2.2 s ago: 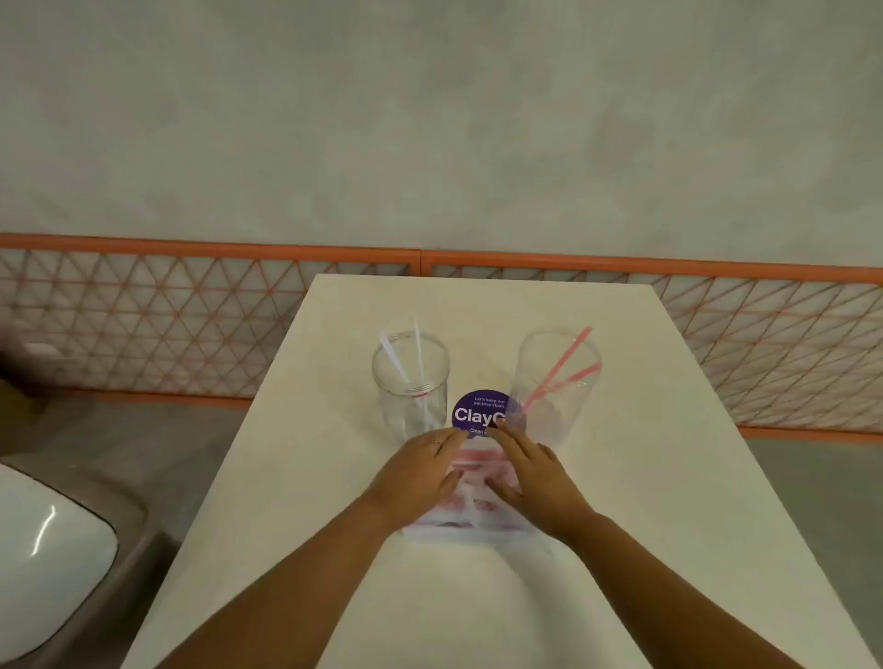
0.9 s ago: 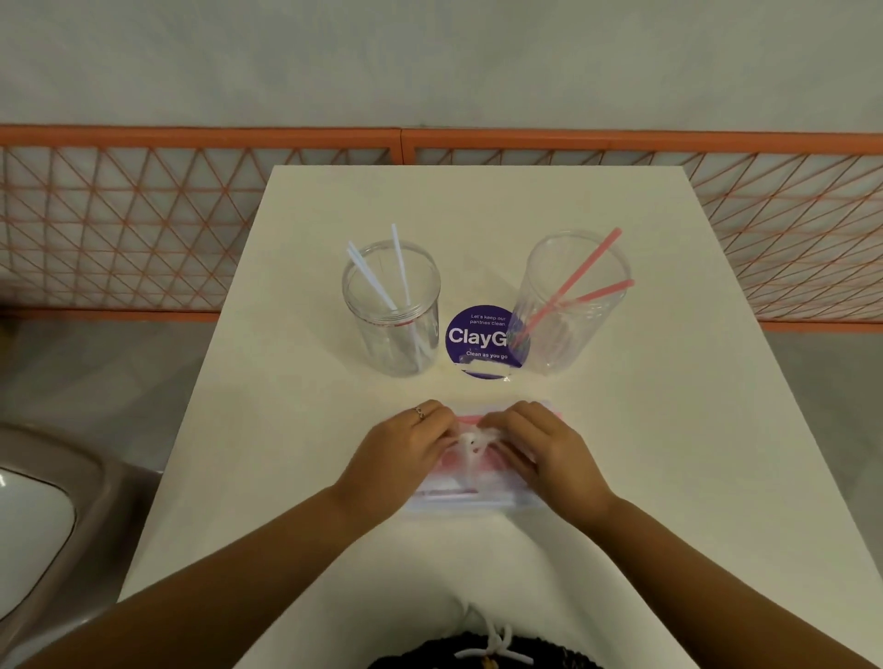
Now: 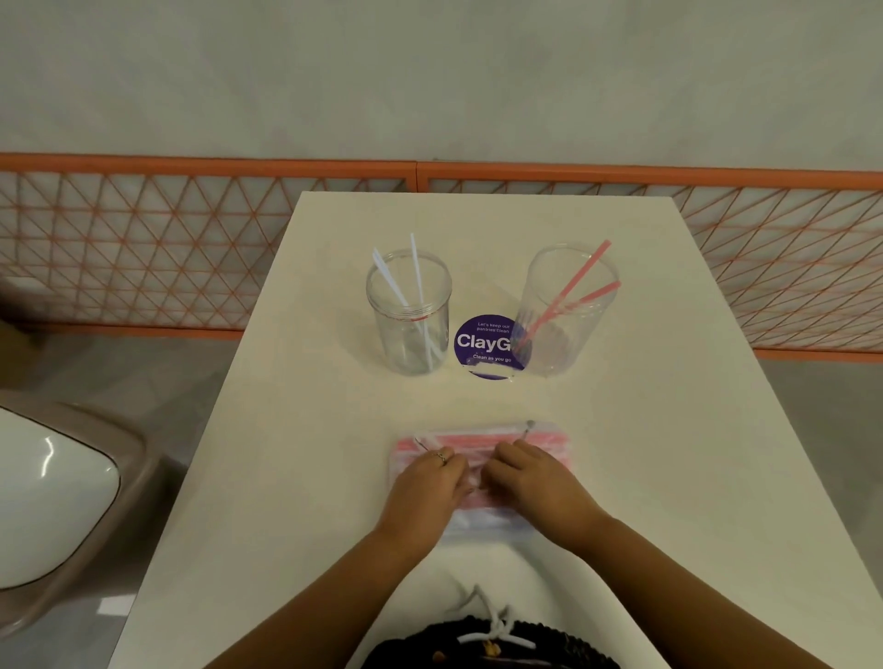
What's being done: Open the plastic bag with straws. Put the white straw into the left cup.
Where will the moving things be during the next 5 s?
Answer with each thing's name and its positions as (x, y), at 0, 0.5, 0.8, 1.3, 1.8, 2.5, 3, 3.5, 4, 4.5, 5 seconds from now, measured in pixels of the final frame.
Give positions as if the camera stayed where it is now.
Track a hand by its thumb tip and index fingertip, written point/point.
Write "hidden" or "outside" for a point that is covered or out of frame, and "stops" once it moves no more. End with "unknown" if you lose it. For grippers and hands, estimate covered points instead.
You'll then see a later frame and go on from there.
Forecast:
single pink straw: hidden hidden hidden hidden hidden hidden (465, 536) (431, 578) (431, 578) (441, 560) (531, 489)
left hand: (471, 472)/(460, 474) (401, 481)/(397, 489) (467, 489)/(457, 436) (396, 476)/(380, 489) (464, 495)/(484, 481) (408, 506)/(408, 478) (409, 483)/(412, 451) (416, 457)/(403, 457) (444, 500)/(437, 430) (456, 517)/(432, 426) (448, 518)/(417, 423)
right hand: (495, 496)/(492, 488) (576, 476)/(574, 468) (505, 486)/(501, 447) (613, 500)/(577, 489) (497, 485)/(483, 455) (527, 505)/(527, 499) (563, 487)/(567, 472) (554, 473)/(566, 438) (448, 599)/(438, 546) (470, 555)/(463, 545) (462, 487)/(449, 452)

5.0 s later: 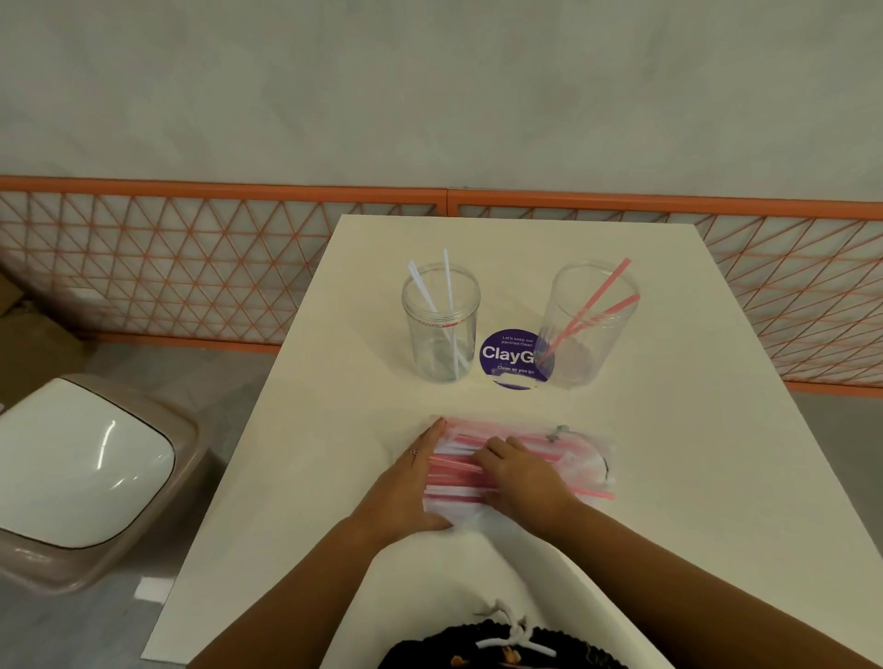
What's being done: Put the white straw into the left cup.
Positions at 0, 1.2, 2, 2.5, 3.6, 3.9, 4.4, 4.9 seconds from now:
bunch of pink and white straws: (497, 472) (543, 431) (540, 404) (537, 392) (532, 381) (538, 380) (534, 390) (527, 397)
few white straws: hidden hidden (513, 398) (504, 358) (446, 301) (433, 302) stops
left hand: (471, 514)/(444, 424) (485, 484)/(469, 428) (537, 358)/(545, 349) (505, 313)/(522, 320) (447, 260)/(442, 240) (514, 293)/(518, 281) (545, 335)/(539, 323) (540, 356)/(544, 356)
right hand: (485, 487)/(473, 453) (514, 426)/(507, 420) (512, 369)/(498, 356) (506, 376)/(494, 360) (516, 352)/(501, 342) (519, 354)/(506, 343) (514, 364)/(497, 344) (502, 377)/(487, 373)

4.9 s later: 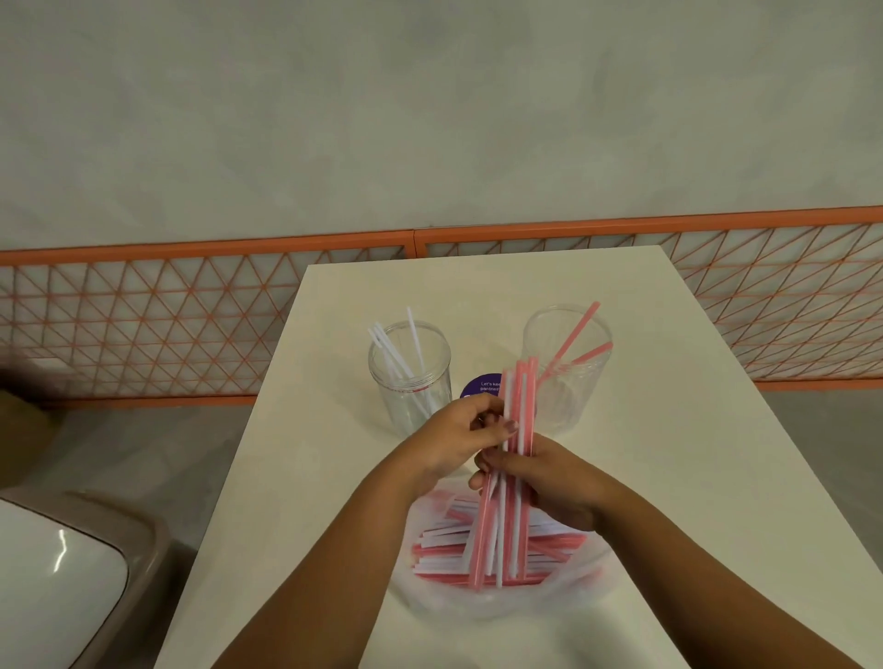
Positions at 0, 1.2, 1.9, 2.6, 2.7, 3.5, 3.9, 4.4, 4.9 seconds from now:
bunch of pink and white straws: (508, 469) (524, 460) (526, 449) (534, 446) (531, 448) (564, 458) (585, 453) (614, 437) (607, 444)
few white straws: (502, 469) (430, 334) (405, 359) (401, 368) stops
few pink straws: hidden hidden hidden hidden hidden (524, 451) (527, 406) (524, 240) (545, 352)
left hand: (516, 422)/(521, 419) (399, 276)/(412, 276) (397, 320)/(374, 275) (528, 358)/(498, 313) (556, 393)/(537, 369) (569, 400)/(576, 401) (547, 349)/(569, 359) (537, 203)/(561, 210) (565, 300)/(570, 297)
right hand: (479, 450)/(463, 445) (497, 424)/(484, 431) (502, 414)/(482, 409) (511, 412)/(489, 410) (508, 415)/(489, 414) (539, 418)/(525, 414) (548, 420)/(530, 420) (589, 401)/(572, 400) (596, 398)/(576, 385)

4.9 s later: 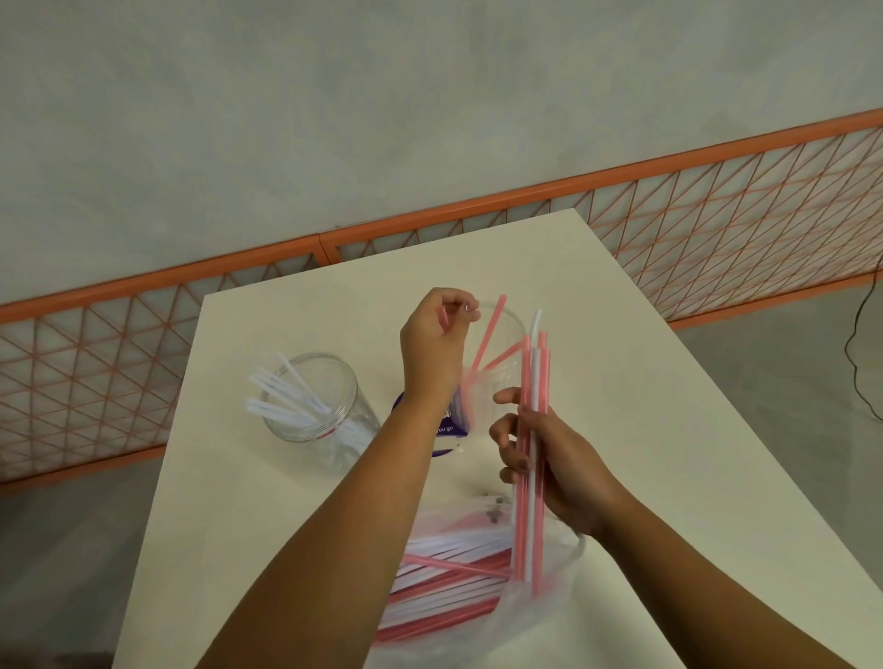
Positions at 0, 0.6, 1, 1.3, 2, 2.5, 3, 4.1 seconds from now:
bunch of pink and white straws: (531, 458) (501, 472) (492, 482) (493, 482) (489, 485) (486, 484) stops
few white straws: hidden (480, 419) (399, 353) (387, 396) (431, 407) (373, 365) (269, 341) (286, 384)
left hand: (466, 303)/(471, 299) (462, 378)/(472, 376) (356, 321)/(368, 319) (401, 336)/(405, 345) (451, 401)/(456, 415) (338, 326)/(349, 315) (227, 315)/(231, 305) (241, 359)/(229, 343)
right hand: (514, 409)/(490, 399) (467, 432)/(438, 445) (449, 451)/(419, 467) (457, 451)/(429, 467) (445, 453)/(420, 476) (429, 457)/(414, 480) (434, 441)/(412, 456) (441, 443)/(416, 447)

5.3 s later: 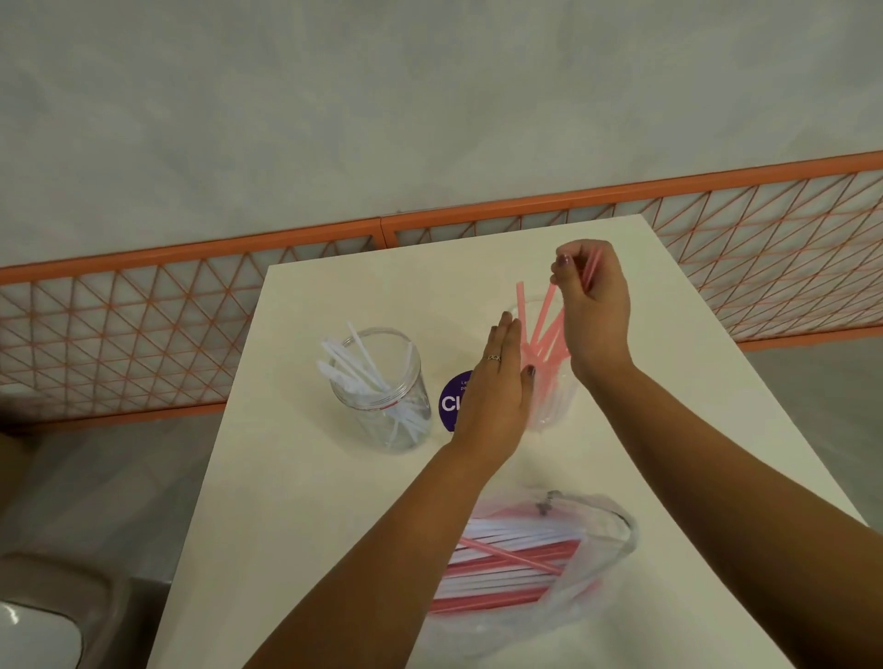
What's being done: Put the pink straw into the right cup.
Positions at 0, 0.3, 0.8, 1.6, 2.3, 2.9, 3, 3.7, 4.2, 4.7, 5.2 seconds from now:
clear plastic bag of straws: (517, 568) (517, 568) (517, 568) (481, 574) (488, 573) stops
bunch of pink and white straws: (563, 324) (554, 358) (554, 358) (554, 358) (554, 358) (554, 358) (554, 358) hidden hidden hidden hidden
bunch of pink and white straws: hidden hidden hidden (481, 546) (508, 502) (502, 508) (501, 503) (525, 492) (575, 464) (577, 454) (578, 448)
few pink straws: hidden hidden hidden hidden hidden hidden (476, 524) (484, 490) (450, 261) (511, 278) (537, 348)
left hand: (533, 359)/(517, 309) (536, 359)/(515, 311) (463, 482)/(468, 477) (478, 606)/(446, 508) (469, 541)/(448, 490) (489, 465)/(496, 442) (479, 458)/(488, 436) (490, 431)/(503, 426) (441, 231)/(450, 223) (511, 255)/(517, 249) (547, 310)/(530, 280)
right hand: (564, 260)/(559, 255) (549, 268)/(565, 248) (472, 483)/(468, 474) (487, 574)/(476, 527) (493, 527)/(492, 515) (471, 495)/(456, 482) (470, 491)/(459, 482) (489, 472)/(484, 456) (552, 445)/(534, 431) (555, 432)/(536, 420) (552, 430)/(531, 418)

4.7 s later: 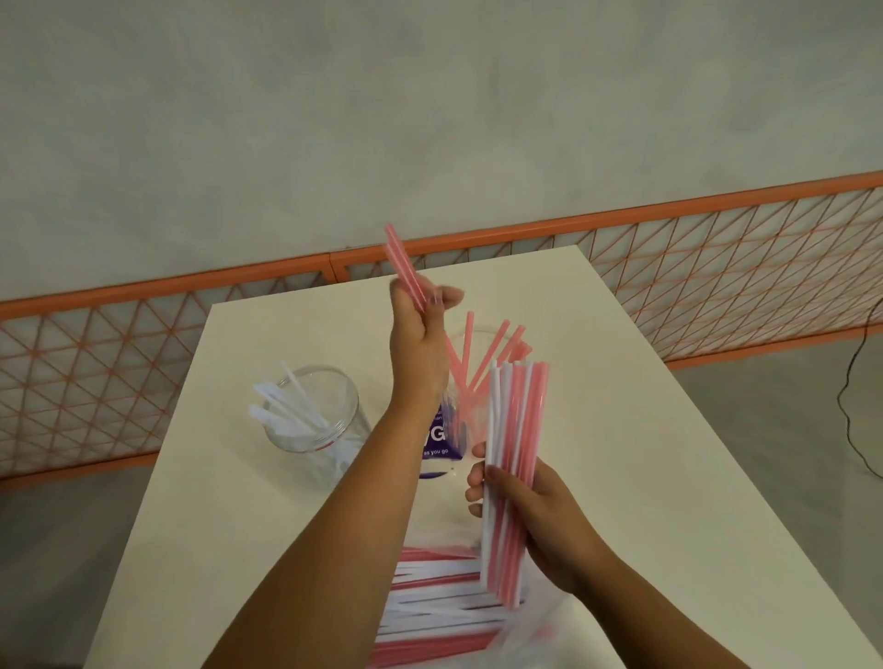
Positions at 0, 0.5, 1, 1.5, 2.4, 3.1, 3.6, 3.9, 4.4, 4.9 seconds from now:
bunch of pink and white straws: (510, 483) (509, 476) (497, 492) (498, 504) (459, 498) (456, 488) (449, 495) (451, 498) (453, 507) (473, 514)
few pink straws: (429, 314) (451, 383) (451, 383) (451, 383) hidden hidden hidden hidden hidden hidden
handful of white straws: hidden hidden (470, 488) (456, 494) (369, 414) (260, 377) (234, 382) (304, 423) (275, 448) (275, 448)
single pink straw: hidden hidden hidden hidden hidden hidden hidden hidden (431, 489) (386, 433)
left hand: (437, 291)/(442, 285) (469, 343)/(453, 314) (483, 413)/(490, 414) (466, 416)/(474, 401) (364, 361)/(374, 353) (253, 346)/(256, 334) (228, 346)/(217, 317) (286, 365)/(286, 357) (415, 402)/(419, 393) (350, 367)/(374, 372)
right hand: (488, 461)/(471, 451) (484, 460)/(464, 450) (469, 469)/(453, 460) (466, 478)/(444, 469) (423, 486)/(407, 487) (428, 465)/(404, 453) (422, 474)/(397, 464) (425, 479)/(400, 473) (427, 478)/(397, 479) (444, 487)/(418, 495)

